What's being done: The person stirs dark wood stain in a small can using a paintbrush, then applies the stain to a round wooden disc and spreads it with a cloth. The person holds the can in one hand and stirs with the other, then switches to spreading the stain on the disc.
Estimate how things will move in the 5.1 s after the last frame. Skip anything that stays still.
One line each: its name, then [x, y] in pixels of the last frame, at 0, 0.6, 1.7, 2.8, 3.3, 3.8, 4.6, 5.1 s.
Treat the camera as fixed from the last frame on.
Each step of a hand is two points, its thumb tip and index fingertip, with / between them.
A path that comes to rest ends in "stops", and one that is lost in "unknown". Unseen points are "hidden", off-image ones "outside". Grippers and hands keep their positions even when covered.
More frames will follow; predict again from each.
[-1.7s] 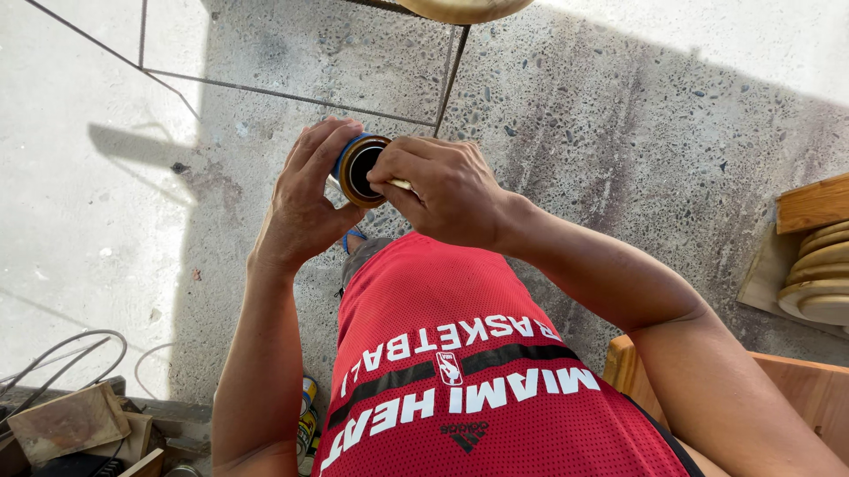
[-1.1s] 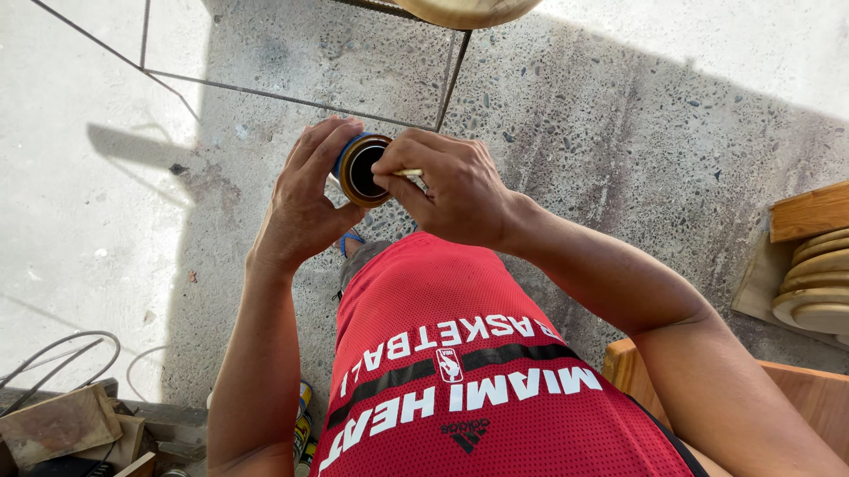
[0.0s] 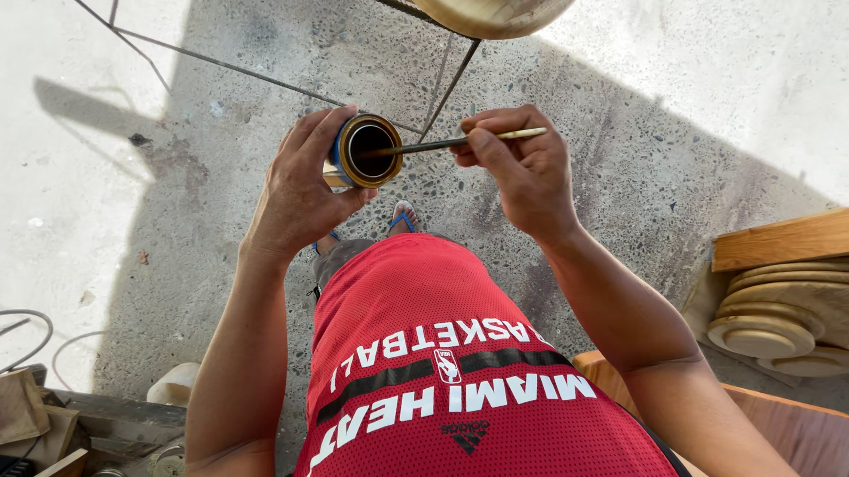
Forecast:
small blue can with gold rim: [362, 151] [359, 154] [384, 175] [324, 134] [248, 114] [230, 115] [198, 114] [182, 112]
thin paintbrush with black and cream handle: [451, 142] [499, 143] [425, 186] [352, 155] [282, 131] [248, 132] [220, 129] [198, 132]
left hand: [373, 192]/[352, 109] [375, 198]/[348, 114] [395, 206]/[392, 136] [334, 173]/[338, 92] [265, 152]/[257, 63] [248, 159]/[242, 68] [220, 158]/[210, 66] [207, 158]/[195, 64]
right hand: [480, 133]/[477, 131] [537, 138]/[538, 134] [408, 194]/[413, 182] [334, 152]/[344, 141] [247, 130]/[260, 121] [221, 128]/[230, 117] [190, 129]/[201, 116] [167, 125]/[177, 114]

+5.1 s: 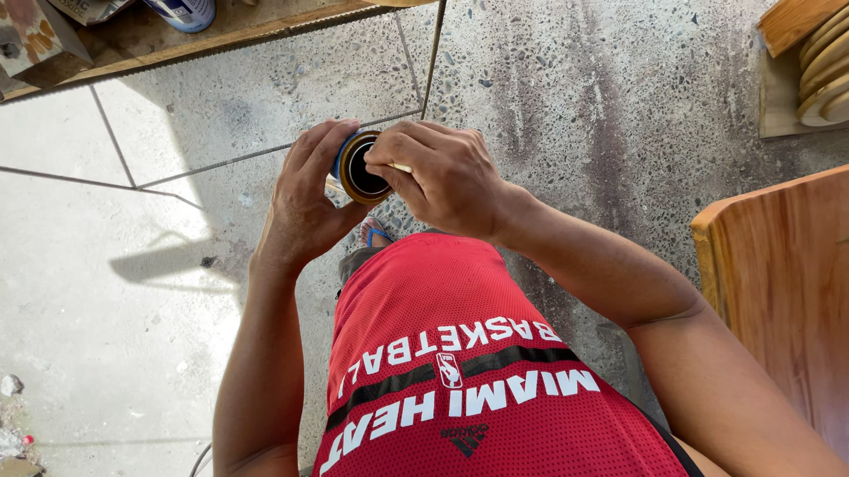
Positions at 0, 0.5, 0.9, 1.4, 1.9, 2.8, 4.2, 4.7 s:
small blue can with gold rim: [357, 167] [338, 160] [331, 161] [318, 169] [398, 102] [554, 47] [271, 36] [220, 55]
thin paintbrush with black and cream handle: [397, 167] [453, 129] [456, 128] [442, 148] [509, 73] [637, 53] outside [310, 27]
left hand: [384, 192]/[354, 123] [360, 200]/[318, 124] [356, 199]/[311, 123] [347, 207]/[299, 132] [415, 140]/[381, 72] [548, 92]/[584, 9] [299, 84]/outside [248, 98]/[192, 7]
right hand: [374, 176]/[377, 162] [497, 113]/[501, 109] [496, 116]/[499, 111] [490, 145]/[494, 135] [540, 82]/[546, 83] [630, 62]/[618, 54] outside [345, 38]/[341, 19]

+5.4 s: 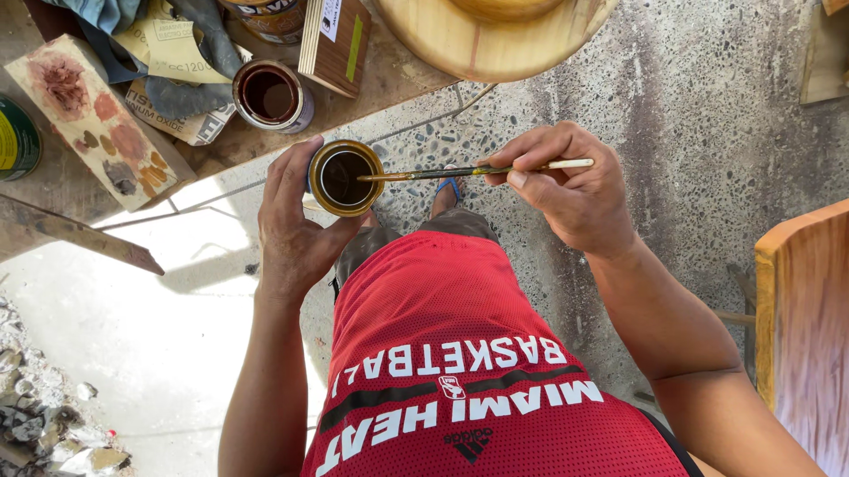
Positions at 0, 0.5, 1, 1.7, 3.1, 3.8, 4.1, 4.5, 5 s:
small blue can with gold rim: [345, 179] [326, 189] [280, 197] [278, 193] [275, 162] [295, 205] [349, 213] [489, 241] [601, 257]
thin paintbrush with black and cream handle: [472, 171] [454, 164] [307, 87] [317, 69] [328, 135] [307, 211] [393, 245] [548, 276] [657, 297]
left hand: [370, 209]/[317, 140] [356, 215]/[298, 153] [314, 214]/[244, 167] [313, 209]/[240, 166] [310, 188]/[240, 136] [326, 226]/[277, 178] [371, 230]/[339, 184] [496, 257]/[498, 207] [590, 275]/[627, 227]
right hand: [518, 175]/[525, 168] [505, 153]/[504, 141] [321, 92]/[330, 83] [319, 54]/[330, 52] [344, 122]/[358, 116] [319, 236]/[308, 224] [382, 248]/[379, 237] [532, 275]/[538, 269] [646, 295]/[658, 289]

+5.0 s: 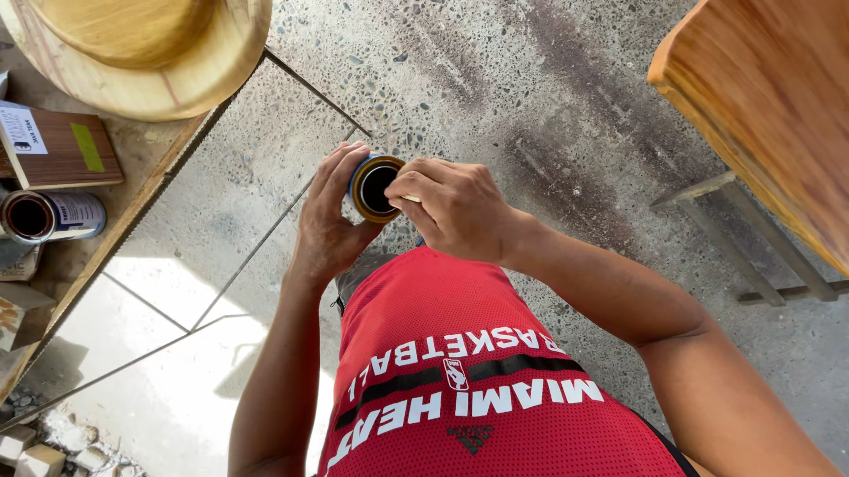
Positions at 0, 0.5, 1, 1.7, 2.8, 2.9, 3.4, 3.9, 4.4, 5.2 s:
small blue can with gold rim: [374, 188] [399, 173] [397, 176] [391, 173] [398, 171] [398, 171] [392, 171] [390, 171] [389, 170] [382, 168]
thin paintbrush with black and cream handle: [406, 197] [439, 170] [433, 180] [421, 185] [436, 166] [433, 162] [430, 159] [423, 165] [405, 169] [416, 165]
left hand: [391, 210]/[364, 149] [417, 197]/[389, 132] [413, 200]/[391, 132] [415, 199]/[392, 128] [414, 196]/[396, 129] [410, 196]/[393, 131] [405, 199]/[387, 130] [407, 197]/[387, 128] [409, 198]/[385, 127] [395, 198]/[374, 126]
right hand: [396, 202]/[395, 189] [422, 178]/[422, 168] [420, 184]/[421, 176] [412, 186]/[409, 180] [417, 171]/[421, 161] [416, 167]/[420, 156] [408, 169]/[412, 159] [407, 172]/[410, 163] [404, 174]/[403, 164] [397, 168]/[400, 159]

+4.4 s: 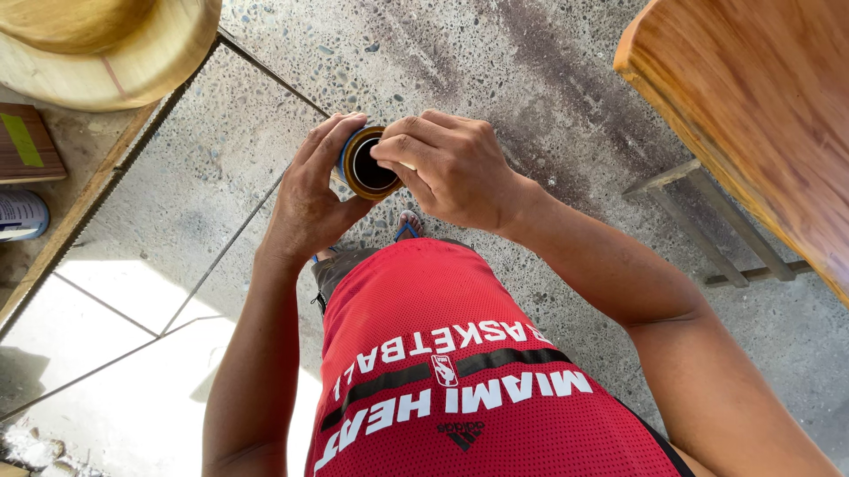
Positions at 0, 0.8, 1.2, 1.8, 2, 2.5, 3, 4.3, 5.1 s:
small blue can with gold rim: [366, 163] [359, 161] [356, 164] [353, 163] [356, 160] [347, 163] [342, 162] [127, 228] [123, 239]
thin paintbrush with black and cream handle: [383, 162] [394, 157] [389, 157] [388, 161] [391, 160] [440, 133] [450, 126] [94, 238] [110, 260]
left hand: [388, 192]/[361, 118] [373, 192]/[349, 117] [377, 194]/[351, 119] [379, 193]/[355, 119] [376, 188]/[351, 117] [367, 196]/[329, 129] [362, 192]/[320, 126] [155, 245]/[86, 193] [155, 260]/[90, 204]
right hand: [382, 167]/[381, 157] [375, 161]/[378, 151] [375, 164]/[379, 155] [376, 162]/[381, 156] [377, 159]/[379, 151] [480, 116]/[483, 109] [488, 118]/[492, 110] [103, 248]/[89, 237] [100, 266]/[90, 255]

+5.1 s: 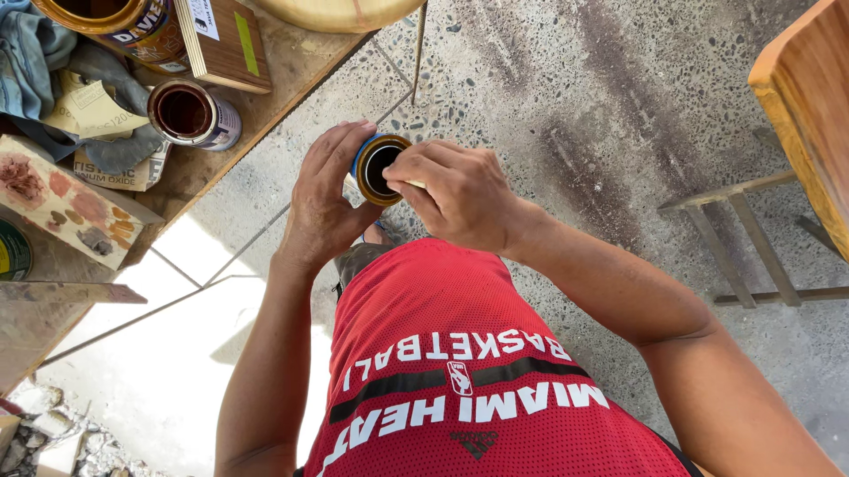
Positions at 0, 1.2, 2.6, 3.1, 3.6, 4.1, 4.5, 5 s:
small blue can with gold rim: [378, 168] [379, 165] [386, 155] [385, 150] [385, 138] [382, 132] [385, 131] [382, 151]
thin paintbrush with black and cream handle: [409, 183] [413, 165] [422, 152] [422, 149] [467, 122] [520, 111] [513, 116] [427, 157]
left hand: [390, 195]/[371, 127] [394, 190]/[376, 121] [398, 181]/[381, 111] [397, 179]/[384, 107] [400, 176]/[374, 100] [399, 175]/[371, 94] [397, 171]/[372, 93] [390, 179]/[377, 108]
right hand: [395, 188]/[393, 175] [392, 171]/[395, 156] [407, 157]/[407, 144] [404, 153]/[406, 141] [502, 110]/[494, 112] [581, 97]/[579, 96] [538, 105]/[547, 99] [429, 163]/[425, 158]

